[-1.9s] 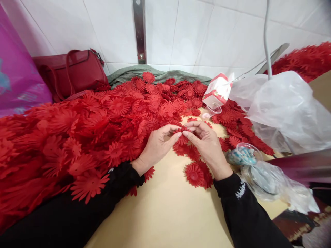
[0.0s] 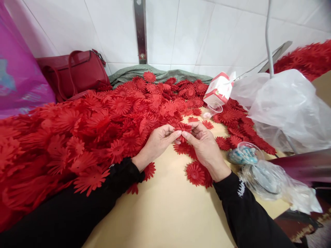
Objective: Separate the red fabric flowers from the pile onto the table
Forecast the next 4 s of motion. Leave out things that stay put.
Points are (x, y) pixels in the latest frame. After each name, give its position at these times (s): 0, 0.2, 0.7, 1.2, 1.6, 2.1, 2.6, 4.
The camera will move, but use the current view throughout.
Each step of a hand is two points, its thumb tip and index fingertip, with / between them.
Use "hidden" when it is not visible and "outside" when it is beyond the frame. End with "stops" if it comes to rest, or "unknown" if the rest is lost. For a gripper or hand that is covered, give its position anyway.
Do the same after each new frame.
stack of red fabric flowers: (183, 130) (179, 128) (176, 126) (180, 130) (179, 129) (181, 130) (173, 124) (179, 130)
left hand: (185, 132)/(178, 137) (184, 131)/(176, 138) (174, 123)/(169, 132) (179, 125)/(175, 133) (183, 129)/(177, 136) (185, 131)/(179, 139) (179, 129)/(173, 123) (184, 129)/(175, 139)
right hand: (181, 132)/(186, 126) (181, 133)/(183, 123) (197, 125)/(203, 125) (188, 128)/(189, 124) (185, 129)/(189, 124) (183, 132)/(183, 134) (203, 122)/(201, 124) (182, 134)/(182, 134)

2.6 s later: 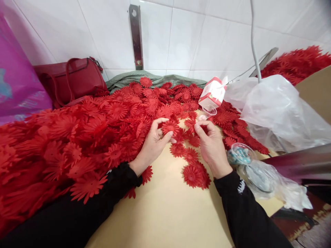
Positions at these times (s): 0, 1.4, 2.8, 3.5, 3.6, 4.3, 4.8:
stack of red fabric flowers: (170, 127) (176, 133) (177, 130) (179, 135) (177, 132) (173, 129) (180, 132)
left hand: (175, 132)/(170, 126) (180, 132)/(172, 142) (178, 132)/(175, 137) (182, 134)/(176, 144) (179, 131)/(174, 141) (179, 132)/(175, 137) (184, 136)/(180, 144)
right hand: (198, 124)/(197, 127) (178, 137)/(178, 137) (184, 131)/(184, 132) (196, 127)/(196, 130) unknown

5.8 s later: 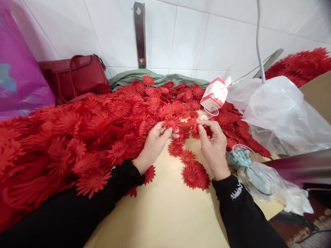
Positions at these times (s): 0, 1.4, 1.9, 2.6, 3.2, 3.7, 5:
stack of red fabric flowers: (172, 125) (182, 135) (181, 132) (182, 132) (170, 127) (170, 125) (173, 129)
left hand: (176, 128)/(172, 129) (179, 134)/(181, 139) (183, 135)/(180, 135) (186, 136)/(179, 140) (172, 127)/(167, 131) (173, 124)/(169, 130) (174, 128)/(174, 129)

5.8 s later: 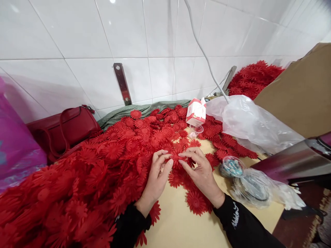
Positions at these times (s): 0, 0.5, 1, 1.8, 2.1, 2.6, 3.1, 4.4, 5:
stack of red fabric flowers: (175, 158) (170, 157) (167, 154) (179, 161) (178, 159) (174, 159) (176, 161) (176, 162) (170, 159)
left hand: (172, 160)/(174, 159) (174, 158)/(171, 157) (171, 156)/(168, 163) (178, 163)/(176, 165) (177, 163)/(175, 166) (166, 162)/(168, 161) (177, 163)/(177, 159) (179, 162)/(174, 167) (170, 159)/(170, 160)
right hand: (181, 159)/(178, 156) (181, 157)/(181, 150) (189, 153)/(186, 144) (180, 161)/(180, 164) (184, 156)/(184, 161) (187, 154)/(183, 154) (181, 163)/(180, 146) (179, 161)/(179, 164) (188, 152)/(194, 146)

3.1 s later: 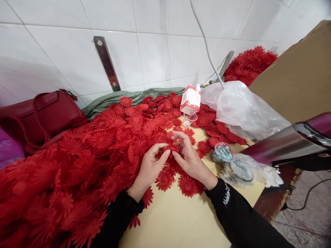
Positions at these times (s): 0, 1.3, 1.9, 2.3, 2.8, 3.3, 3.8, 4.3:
stack of red fabric flowers: (169, 149) (169, 150) (163, 148) (170, 145) (163, 148) (169, 148) (161, 144) (172, 150)
left hand: (170, 151)/(170, 147) (171, 150)/(167, 155) (162, 148)/(163, 148) (169, 150)/(169, 147) (168, 148)/(160, 156) (169, 148)/(169, 154) (167, 148)/(164, 147) (175, 158)/(171, 146)
right hand: (173, 151)/(173, 134) (172, 149)/(172, 152) (181, 140)/(187, 134) (173, 147)/(178, 139) (169, 153)/(168, 145) (172, 148)/(176, 147) (185, 137)/(190, 135) (180, 141)/(185, 137)

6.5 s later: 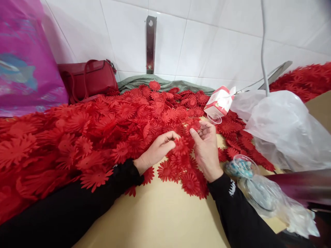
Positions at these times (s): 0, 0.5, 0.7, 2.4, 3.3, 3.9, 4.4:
stack of red fabric flowers: (179, 143) (180, 134) (179, 134) (181, 138) stops
left hand: (178, 145)/(179, 145) (182, 136)/(179, 138) (180, 135)/(175, 139) (180, 138)/(176, 134) (181, 136)/(178, 144) (185, 142)/(182, 142) (182, 143)/(180, 142)
right hand: (190, 129)/(200, 125) (180, 138)/(190, 131) (183, 137)/(188, 133) (194, 133)/(191, 130) (181, 139)/(181, 139) (187, 135)/(188, 139) (187, 135)/(188, 140)

